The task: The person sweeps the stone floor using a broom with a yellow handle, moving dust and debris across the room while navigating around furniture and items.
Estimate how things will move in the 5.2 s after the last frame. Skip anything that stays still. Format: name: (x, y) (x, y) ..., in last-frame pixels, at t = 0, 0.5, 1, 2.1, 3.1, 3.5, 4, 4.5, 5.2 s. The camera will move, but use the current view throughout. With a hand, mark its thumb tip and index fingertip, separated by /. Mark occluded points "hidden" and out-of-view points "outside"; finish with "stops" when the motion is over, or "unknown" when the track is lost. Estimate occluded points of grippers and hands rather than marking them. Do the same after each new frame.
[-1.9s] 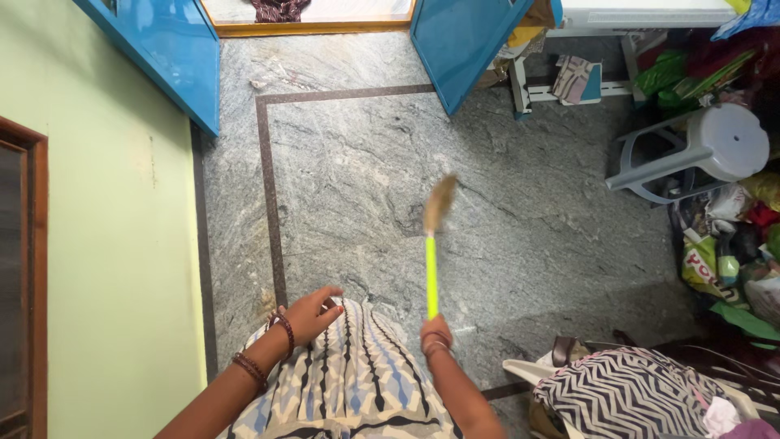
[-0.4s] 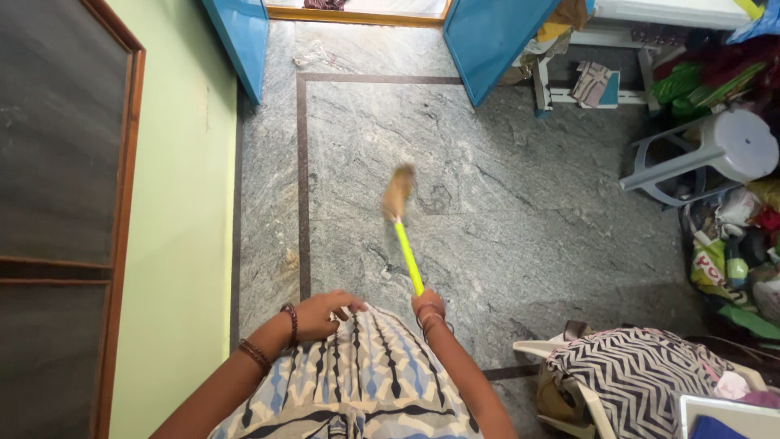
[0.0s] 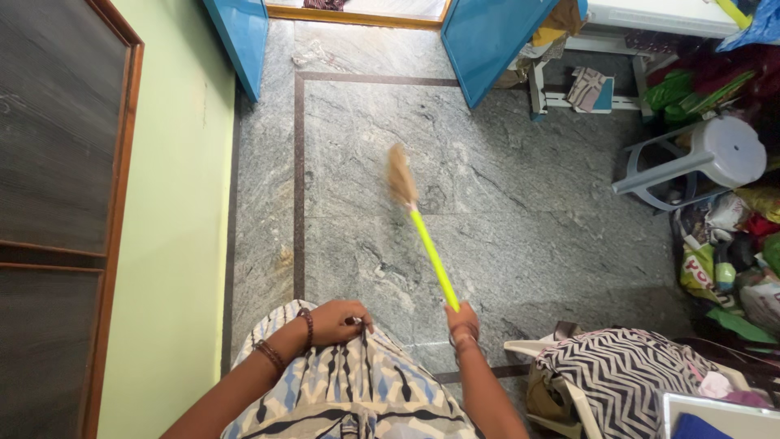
grass broom with yellow handle: (422, 227) (460, 310) (397, 247) (402, 313) (373, 364) (360, 422) (398, 284) (403, 394) (409, 293)
left hand: (365, 330)/(371, 330) (381, 327)/(389, 330) (393, 342)/(396, 342) (390, 430)/(392, 422) outside outside outside/(401, 437) (413, 430)/(410, 426) (410, 437)/(406, 432)
right hand: (443, 301)/(455, 305) (456, 368)/(467, 371) (430, 306)/(441, 306) (447, 382)/(447, 373) (459, 430)/(460, 421) (444, 414)/(448, 404) (444, 332)/(450, 319) (483, 401)/(485, 395) (466, 325)/(469, 325)

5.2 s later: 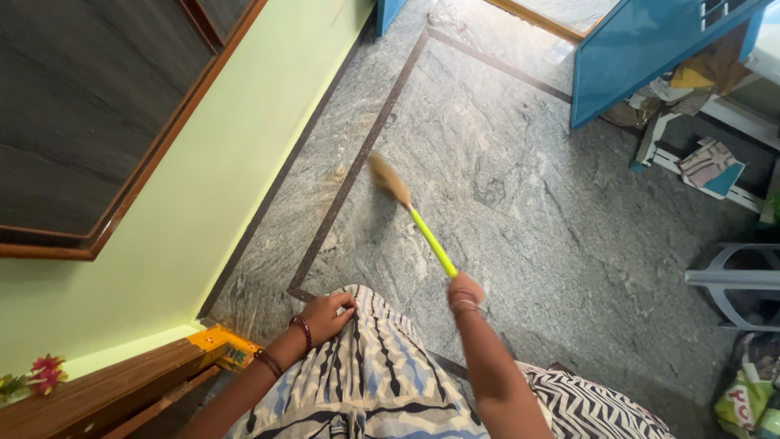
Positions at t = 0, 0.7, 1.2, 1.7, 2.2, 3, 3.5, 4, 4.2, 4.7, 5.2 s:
grass broom with yellow handle: (418, 221) (306, 317) (376, 191) (316, 291) (336, 244) (349, 289) (404, 226) (379, 295) (374, 287) (354, 237) (308, 290)
left hand: (353, 310)/(352, 308) (340, 318)/(339, 316) (330, 319)/(328, 317) (337, 312)/(336, 309) (335, 312)/(334, 309) (346, 302)/(344, 300) (347, 304)/(346, 301) (343, 305)/(342, 302) (328, 301)/(328, 297) (266, 266)/(268, 265) (245, 245)/(247, 248)
right hand: (453, 276)/(456, 280) (375, 323)/(381, 319) (410, 246)/(423, 243) (391, 322)/(399, 317) (401, 276)/(412, 270) (424, 324)/(431, 323) (437, 286)/(449, 286) (449, 364)/(452, 358) (439, 361)/(441, 359) (347, 327)/(362, 331) (294, 374)/(301, 378)

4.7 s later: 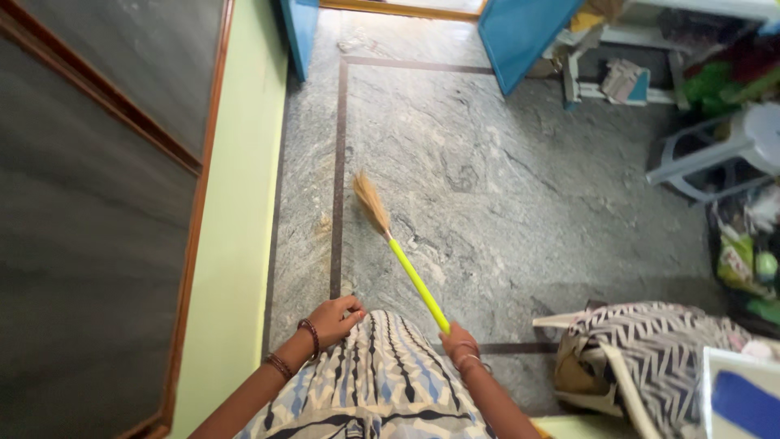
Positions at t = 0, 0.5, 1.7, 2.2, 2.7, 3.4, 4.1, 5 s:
grass broom with yellow handle: (400, 254) (384, 319) (378, 338) (353, 245) (413, 334) (370, 240) (368, 253) (420, 241)
left hand: (362, 314)/(360, 313) (333, 306)/(333, 308) (347, 320)/(346, 318) (330, 316)/(331, 314) (324, 312)/(324, 311) (325, 308)/(326, 307) (332, 303)/(332, 303) (381, 254)/(383, 252)
right hand: (437, 332)/(449, 329) (417, 394)/(422, 394) (407, 393)/(389, 398) (368, 312)/(373, 318) (390, 391)/(399, 398) (376, 318)/(384, 321) (366, 318)/(373, 317) (419, 298)/(424, 298)

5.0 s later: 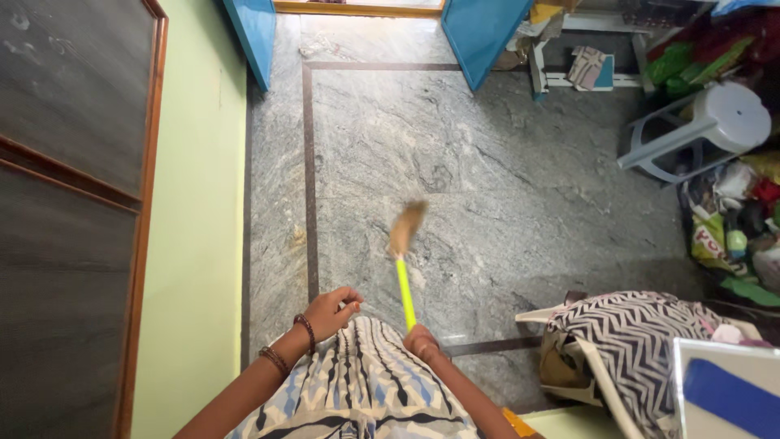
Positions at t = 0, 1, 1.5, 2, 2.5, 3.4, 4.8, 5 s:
grass broom with yellow handle: (402, 271) (504, 264) (410, 205) (517, 209) (451, 182) (432, 235) (406, 169) (398, 180)
left hand: (356, 305)/(359, 301) (391, 275)/(391, 273) (402, 272)/(401, 269) (389, 263)/(389, 262) (384, 270)/(383, 269) (389, 321)/(390, 316) (422, 303)/(421, 299) (423, 300)/(422, 296)
right hand: (404, 334)/(411, 333) (492, 308)/(495, 316) (448, 259)/(457, 253) (509, 251)/(517, 254) (462, 230)/(469, 229) (461, 273)/(467, 266) (458, 196)/(465, 187) (458, 207)/(467, 198)

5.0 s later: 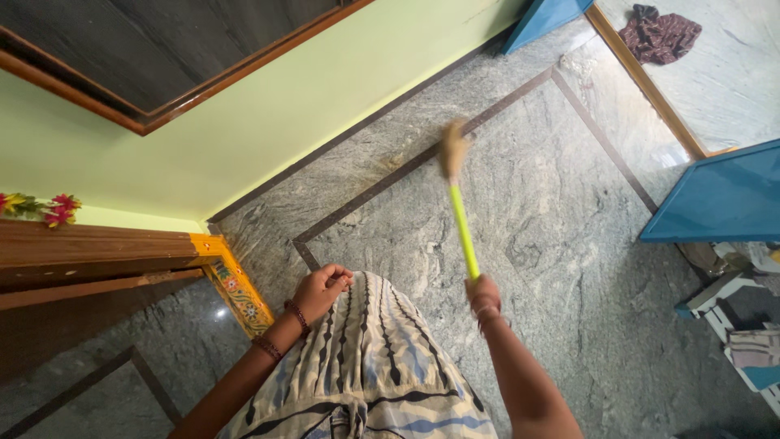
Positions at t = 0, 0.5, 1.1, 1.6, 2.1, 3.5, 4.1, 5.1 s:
grass broom with yellow handle: (458, 202) (318, 277) (452, 158) (378, 226) (379, 270) (436, 259) (407, 247) (448, 238)
right hand: (463, 276)/(477, 282) (381, 304)/(389, 299) (475, 209)/(492, 209) (426, 305)/(436, 305) (446, 330)/(454, 324) (479, 327)/(496, 328) (438, 340)/(449, 340) (459, 330)/(471, 336)

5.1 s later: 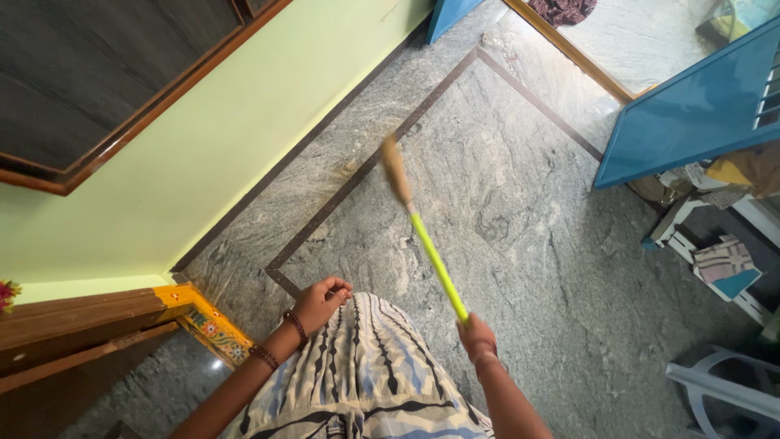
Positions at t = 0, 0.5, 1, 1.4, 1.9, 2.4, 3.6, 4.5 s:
grass broom with yellow handle: (422, 232) (443, 286) (431, 221) (336, 303) (422, 219) (393, 223) (411, 229) (408, 261)
right hand: (453, 317)/(466, 320) (514, 359)/(519, 357) (445, 299)/(456, 301) (411, 321)/(415, 321) (459, 284)/(471, 283) (429, 302)/(441, 302) (444, 308)/(459, 311) (465, 326)/(475, 319)

